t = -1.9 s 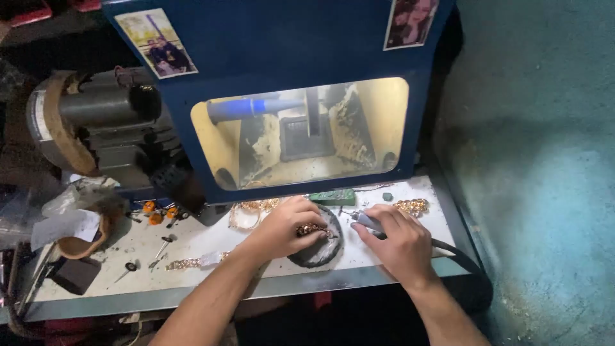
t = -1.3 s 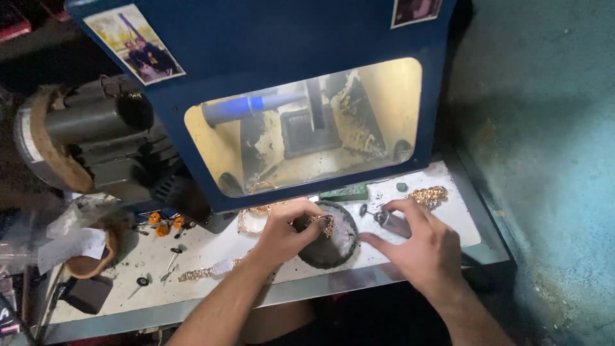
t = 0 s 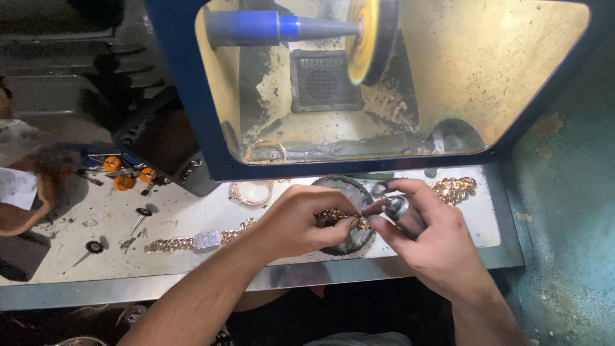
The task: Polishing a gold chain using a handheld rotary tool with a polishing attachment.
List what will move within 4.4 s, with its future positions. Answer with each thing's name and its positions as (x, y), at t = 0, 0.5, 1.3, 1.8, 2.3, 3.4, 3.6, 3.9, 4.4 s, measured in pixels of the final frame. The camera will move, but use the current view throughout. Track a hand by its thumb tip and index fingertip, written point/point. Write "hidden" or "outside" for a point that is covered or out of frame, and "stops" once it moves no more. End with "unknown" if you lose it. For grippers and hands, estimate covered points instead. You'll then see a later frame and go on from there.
gold link chain: (344, 218) (345, 218) (349, 217) (352, 217) (359, 214) (359, 219) (358, 218) (359, 215) (357, 221)
grey handheld rotary tool: (405, 215) (411, 217) (406, 217) (409, 202) (412, 210) (404, 226) stops
left hand: (350, 223)/(359, 220) (362, 234)/(372, 199) (345, 215)/(336, 225) (349, 221)/(349, 211) (353, 223)/(356, 209) (349, 217)/(348, 216) (350, 211)/(345, 215) (351, 216)/(340, 216) (345, 222)/(356, 217)
right hand: (374, 224)/(380, 193) (376, 225)/(395, 191) (386, 221)/(410, 204) (394, 205)/(410, 189) (403, 213)/(415, 198) (387, 236)/(399, 212) stops

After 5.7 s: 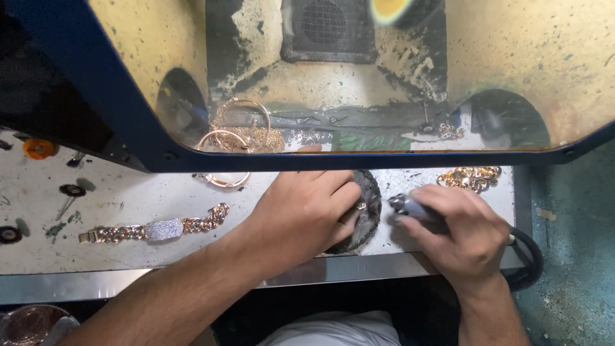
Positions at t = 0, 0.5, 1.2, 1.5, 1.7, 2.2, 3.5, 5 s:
gold link chain: (360, 206) (354, 198) (359, 203) (360, 201) (361, 201) (356, 202) (359, 208) (346, 202)
grey handheld rotary tool: (419, 211) (397, 195) (395, 190) (423, 203) (419, 196) (408, 234) (407, 229) (406, 223)
left hand: (352, 206)/(337, 207) (352, 205)/(337, 200) (349, 203)/(344, 202) (342, 200)/(352, 196) (347, 202)/(347, 200) (354, 203)/(353, 196) (354, 206)/(354, 199) (352, 214)/(349, 195)
right hand: (398, 214)/(419, 194) (371, 205)/(386, 178) (373, 203)/(405, 184) (402, 207)/(428, 184) (401, 200)/(420, 180) (392, 243)/(412, 220) (386, 229)/(406, 210) (384, 228)/(403, 207)

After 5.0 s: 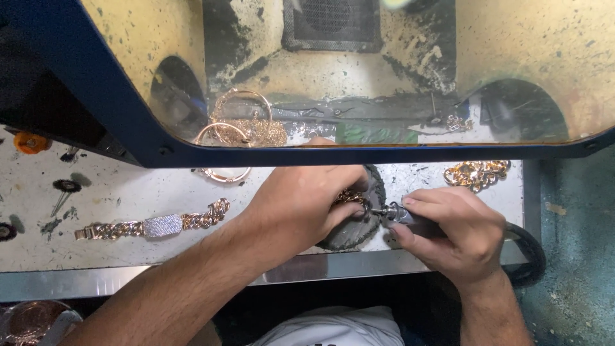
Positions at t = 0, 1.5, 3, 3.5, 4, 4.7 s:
gold link chain: (351, 198) (361, 206) (359, 215) (376, 234) (356, 219) (360, 209)
grey handheld rotary tool: (413, 219) (427, 213) (444, 218) (436, 225) (412, 217) (442, 182)
left hand: (357, 210)/(354, 191) (383, 226)/(390, 217) (359, 223)/(372, 221) (378, 278)/(409, 198) (359, 229)/(360, 218) (361, 212)/(362, 202)
right hand: (390, 224)/(410, 203) (375, 221)/(401, 181) (397, 223)/(410, 188) (389, 233)/(405, 189) (381, 210)/(399, 187) (421, 179)/(446, 166)

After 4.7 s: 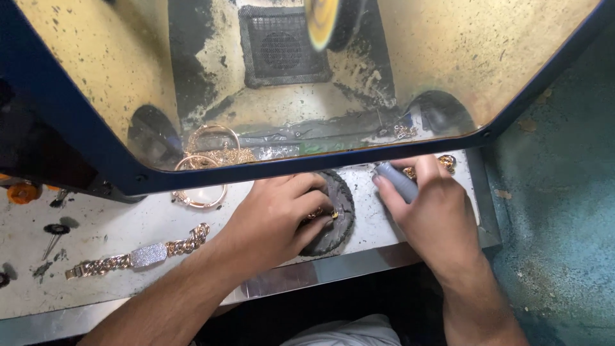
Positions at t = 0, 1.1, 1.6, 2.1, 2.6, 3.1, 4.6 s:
grey handheld rotary tool: (398, 183) (384, 216) (383, 216) (384, 220) (381, 214) (385, 215) (367, 191)
left hand: (328, 217)/(327, 208) (324, 216)/(333, 204) (325, 211)/(308, 219) (320, 221)/(334, 214) (320, 217)/(324, 217) (323, 219)/(334, 206) (330, 212)/(339, 195)
right hand: (379, 182)/(399, 168) (365, 225)/(376, 205) (364, 223)/(378, 203) (366, 230)/(380, 211) (368, 222)/(374, 206) (367, 222)/(382, 205) (348, 208)/(361, 171)

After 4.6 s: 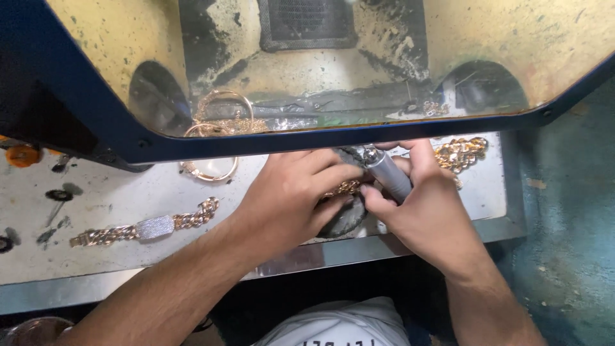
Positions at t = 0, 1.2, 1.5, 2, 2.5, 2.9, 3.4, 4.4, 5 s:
gold link chain: (344, 188) (352, 193) (351, 193) (354, 197) (355, 196) (358, 196) (356, 199) (354, 190) (344, 189)
grey handheld rotary tool: (387, 174) (400, 224) (398, 222) (407, 209) (404, 209) (404, 202) (402, 200) (404, 196) (464, 190)
left hand: (346, 194)/(359, 177) (339, 192)/(326, 197) (338, 192)/(329, 197) (347, 193)/(348, 189) (352, 198)/(348, 192) (349, 193)/(351, 195) (343, 191)/(342, 200) (349, 192)/(342, 189) (343, 194)/(344, 172)
right hand: (366, 191)/(382, 152) (385, 232)/(401, 211) (384, 230)/(398, 209) (388, 214)/(407, 195) (386, 214)/(401, 197) (382, 211)/(400, 187) (381, 212)/(397, 188) (380, 206)/(397, 182) (457, 190)/(468, 169)

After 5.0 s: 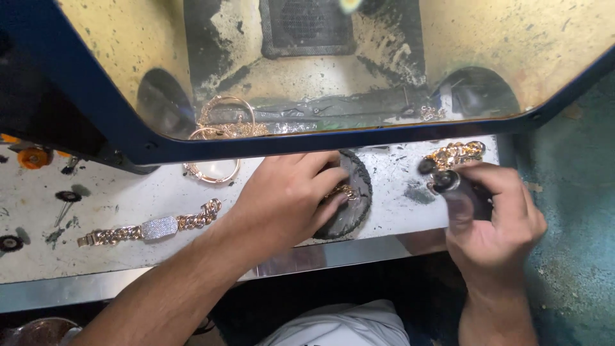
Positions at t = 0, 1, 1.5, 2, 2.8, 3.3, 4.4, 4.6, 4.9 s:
gold link chain: (343, 192) (354, 200) (356, 203) (346, 199) (355, 216) (339, 199) (350, 198) stops
grey handheld rotary tool: (459, 193) (430, 199) (441, 201) (427, 215) (424, 209) (396, 195) (405, 207) (398, 206) (399, 207)
left hand: (342, 198)/(342, 176) (354, 206)/(365, 198) (341, 210)/(356, 210) (339, 202)/(352, 200) (358, 243)/(370, 186) (334, 196)/(327, 197) (342, 197)/(344, 192) (340, 198)/(341, 192) (341, 194)/(338, 195)
right hand: (453, 194)/(464, 173) (399, 205)/(409, 174) (404, 200)/(420, 173) (388, 217)/(395, 187) (370, 212)/(392, 180) (376, 198)/(408, 175) (385, 213)/(401, 190) (376, 211)/(393, 189) (377, 211)/(393, 192)

